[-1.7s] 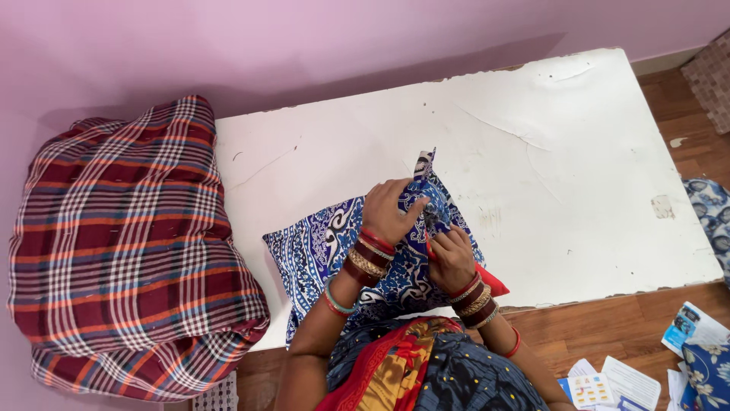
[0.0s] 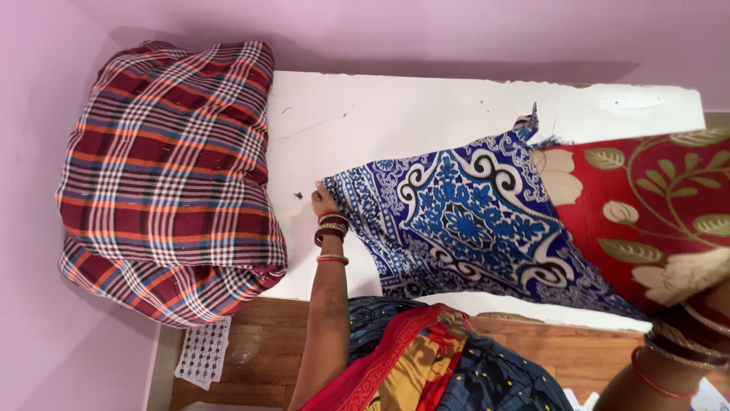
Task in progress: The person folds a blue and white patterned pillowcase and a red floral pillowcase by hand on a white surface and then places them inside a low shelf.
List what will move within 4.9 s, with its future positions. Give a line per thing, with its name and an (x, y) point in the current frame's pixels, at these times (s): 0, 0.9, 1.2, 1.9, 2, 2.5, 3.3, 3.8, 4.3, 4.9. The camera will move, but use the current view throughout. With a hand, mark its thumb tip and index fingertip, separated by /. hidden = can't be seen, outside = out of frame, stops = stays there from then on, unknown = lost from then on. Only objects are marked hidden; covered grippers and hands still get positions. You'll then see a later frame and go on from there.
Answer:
blue and white patterned pillowcase: (462, 223) (444, 139) (420, 173) (438, 225) (445, 224) (416, 229) (364, 210) (251, 144) (384, 178) (628, 186)
red floral pillow: hidden (666, 174) (636, 193) (634, 201) (637, 200) (619, 232) (590, 193) (466, 211) (434, 255) (431, 234)
left hand: (320, 181)/(326, 189) (391, 216)/(380, 196) (332, 233)/(332, 231) (375, 244)/(358, 205) (400, 219)/(384, 165) (343, 212)/(344, 209) (321, 181)/(327, 176) (255, 158)/(260, 153) (439, 209)/(442, 186) (369, 208)/(338, 193)

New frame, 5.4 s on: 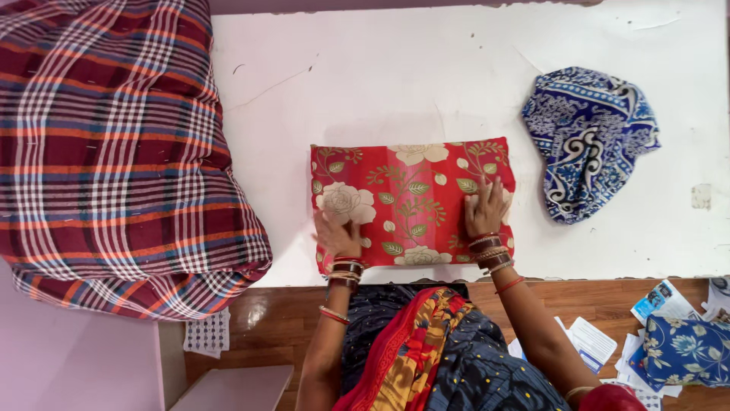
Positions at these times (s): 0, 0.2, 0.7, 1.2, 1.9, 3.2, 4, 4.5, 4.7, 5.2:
left hand: (360, 220)/(323, 208) (444, 215)/(423, 184) (329, 148)/(301, 138) (328, 221)/(298, 222) (341, 248)/(308, 255) (379, 198)/(357, 184) stops
right hand: (468, 199)/(485, 180) (452, 194)/(464, 173) (459, 185)/(471, 165) (463, 184)/(476, 162) (464, 185)/(475, 164) (426, 161)/(425, 140) (485, 145)/(495, 120) (499, 165)/(512, 141) (464, 272)/(462, 244) (431, 260)/(425, 235)

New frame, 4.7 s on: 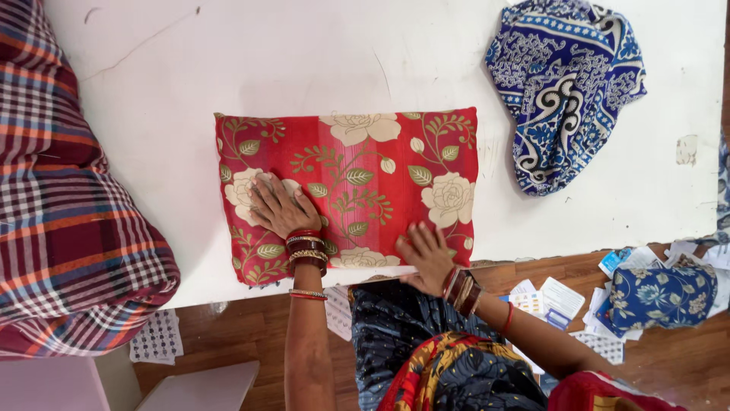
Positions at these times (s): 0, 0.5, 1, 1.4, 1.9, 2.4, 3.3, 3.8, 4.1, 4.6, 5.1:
left hand: (295, 187)/(269, 171) (294, 184)/(269, 168) (291, 179)/(266, 163) (285, 178)/(258, 161) (378, 209)/(360, 174) (313, 186)/(274, 155) (228, 145)/(198, 137) (240, 118)/(217, 106) (309, 135)/(279, 104) (275, 149)/(230, 132) (327, 188)/(294, 166)
right hand: (403, 271)/(402, 237) (369, 252)/(361, 224) (339, 226)/(336, 192) (357, 215)/(351, 193) (349, 164)/(352, 124) (355, 163)/(357, 124) (362, 162)/(360, 128) (360, 162)/(359, 129) (361, 161)/(360, 128) (360, 165)/(360, 132) (338, 177)/(339, 137)

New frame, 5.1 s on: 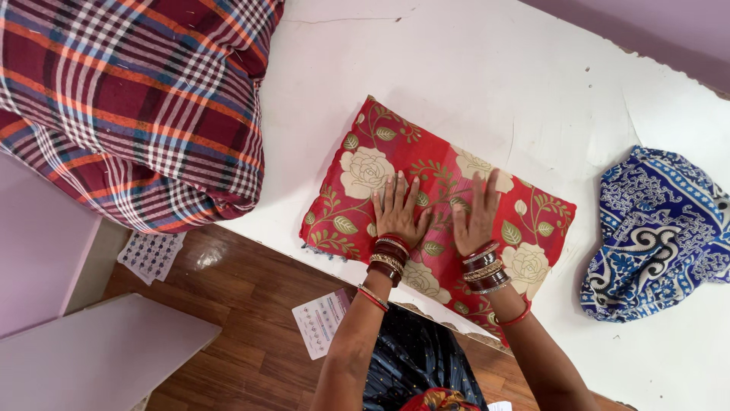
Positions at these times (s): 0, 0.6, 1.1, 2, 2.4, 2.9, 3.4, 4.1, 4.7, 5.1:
left hand: (428, 209)/(414, 176) (419, 209)/(411, 177) (415, 207)/(406, 177) (413, 210)/(403, 181) (415, 209)/(405, 181) (418, 203)/(407, 174) (418, 200)/(407, 170) (363, 197)/(341, 174) (372, 173)/(349, 147) (429, 164)/(407, 125)
right hand: (456, 204)/(475, 174) (475, 186)/(493, 153) (551, 203)/(580, 183) (509, 284)/(536, 272) (420, 280)/(432, 255) (438, 240)/(462, 213) (456, 229)/(467, 201) (456, 206)/(472, 177) stops

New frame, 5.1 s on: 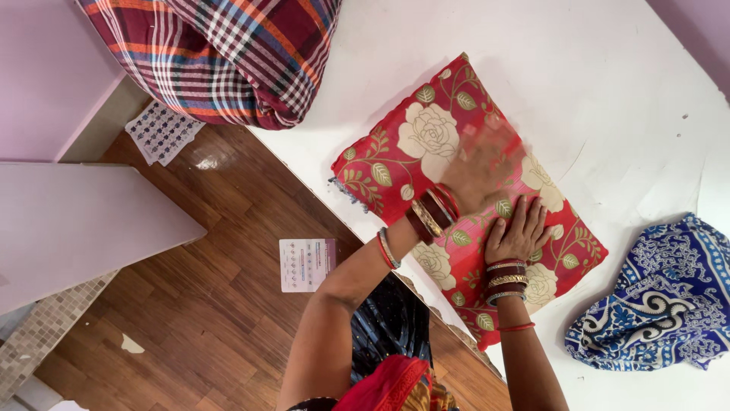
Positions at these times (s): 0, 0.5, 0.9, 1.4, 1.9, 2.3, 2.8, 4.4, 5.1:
red floral pillow: (468, 196) (468, 196) (468, 196) (468, 196) (468, 196) (468, 196) (468, 196) (468, 196) (460, 235)
left hand: (492, 165)/(487, 119) (453, 91)/(428, 52) (466, 102)/(453, 75) (459, 132)/(448, 96) (471, 200)/(476, 161) (461, 194)/(470, 161) (456, 193)/(462, 158) (439, 190)/(442, 158) (363, 163)/(355, 172)
right hand: (500, 220)/(524, 199) (499, 225)/(522, 204) (498, 226)/(519, 205) (498, 224)/(518, 203) (498, 222)/(519, 201) (494, 196)/(518, 167) (544, 200)/(574, 176) (505, 337)/(534, 334) (536, 342)/(555, 330)

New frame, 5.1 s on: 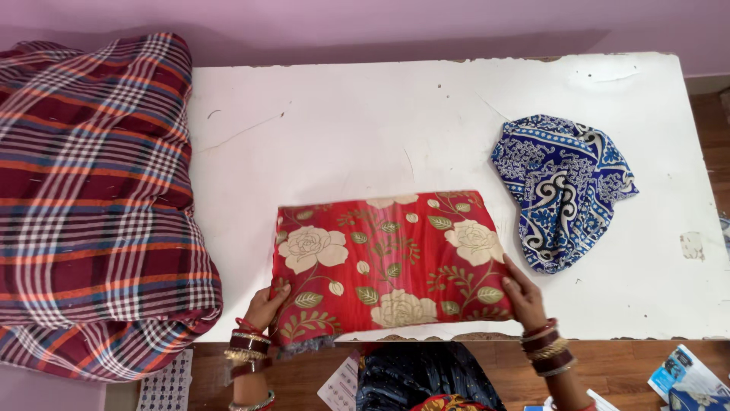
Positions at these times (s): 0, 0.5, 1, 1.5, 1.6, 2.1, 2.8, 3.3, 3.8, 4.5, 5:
red floral pillow: (388, 265) (390, 239) (388, 217) stops
left hand: (286, 285)/(290, 293) (260, 259)/(270, 257) (374, 250)/(347, 219) (311, 176)/(290, 162) (290, 169)/(260, 158) (292, 187)/(263, 180) (344, 255)/(309, 244) (315, 258)/(282, 255) (358, 234)/(337, 214) (350, 235)/(337, 216) (352, 237)/(338, 218)
right hand: (504, 281)/(509, 259) (518, 222)/(513, 208) (420, 219)/(426, 194) (427, 216)/(430, 193) (427, 214)/(430, 192) (426, 216)/(430, 192) (428, 216)/(431, 193) (428, 216)/(430, 192) (404, 218)/(404, 192) (403, 248)/(414, 217) (471, 231)/(506, 217)

